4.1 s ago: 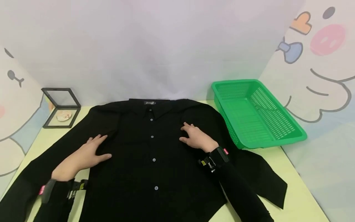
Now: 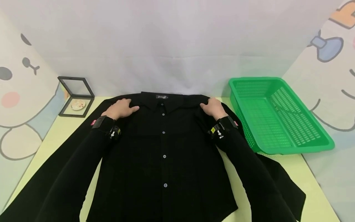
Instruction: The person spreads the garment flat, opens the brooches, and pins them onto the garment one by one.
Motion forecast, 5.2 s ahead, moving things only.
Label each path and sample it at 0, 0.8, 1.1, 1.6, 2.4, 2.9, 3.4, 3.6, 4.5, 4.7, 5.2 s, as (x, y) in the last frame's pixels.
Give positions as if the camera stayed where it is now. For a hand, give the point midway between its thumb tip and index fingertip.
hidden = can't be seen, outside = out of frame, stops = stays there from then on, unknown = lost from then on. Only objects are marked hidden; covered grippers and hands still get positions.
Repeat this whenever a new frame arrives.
left hand: (137, 103) (144, 93) (155, 103) (157, 138) (136, 130) (137, 130) (136, 133) stops
right hand: (205, 103) (182, 95) (180, 102) (180, 136) (195, 122) (193, 122) (200, 122) (203, 118) unknown

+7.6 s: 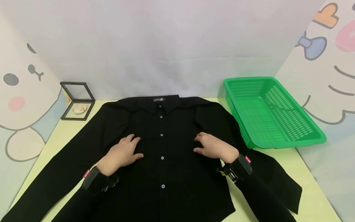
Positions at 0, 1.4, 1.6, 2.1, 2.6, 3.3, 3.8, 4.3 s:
left hand: (144, 145) (138, 113) (136, 108) (134, 117) (124, 124) (132, 129) (113, 139) (110, 148)
right hand: (196, 144) (190, 111) (190, 105) (193, 115) (200, 122) (194, 127) (205, 130) (209, 136)

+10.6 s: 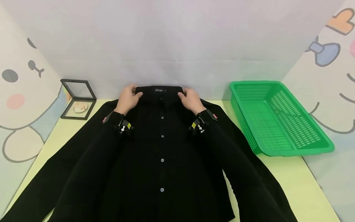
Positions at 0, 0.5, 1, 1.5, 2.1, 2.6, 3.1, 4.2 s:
left hand: (145, 91) (140, 103) (123, 106) (136, 108) (139, 101) (147, 106) (157, 115) (157, 175)
right hand: (184, 97) (186, 103) (201, 105) (197, 105) (194, 105) (179, 110) (177, 117) (186, 165)

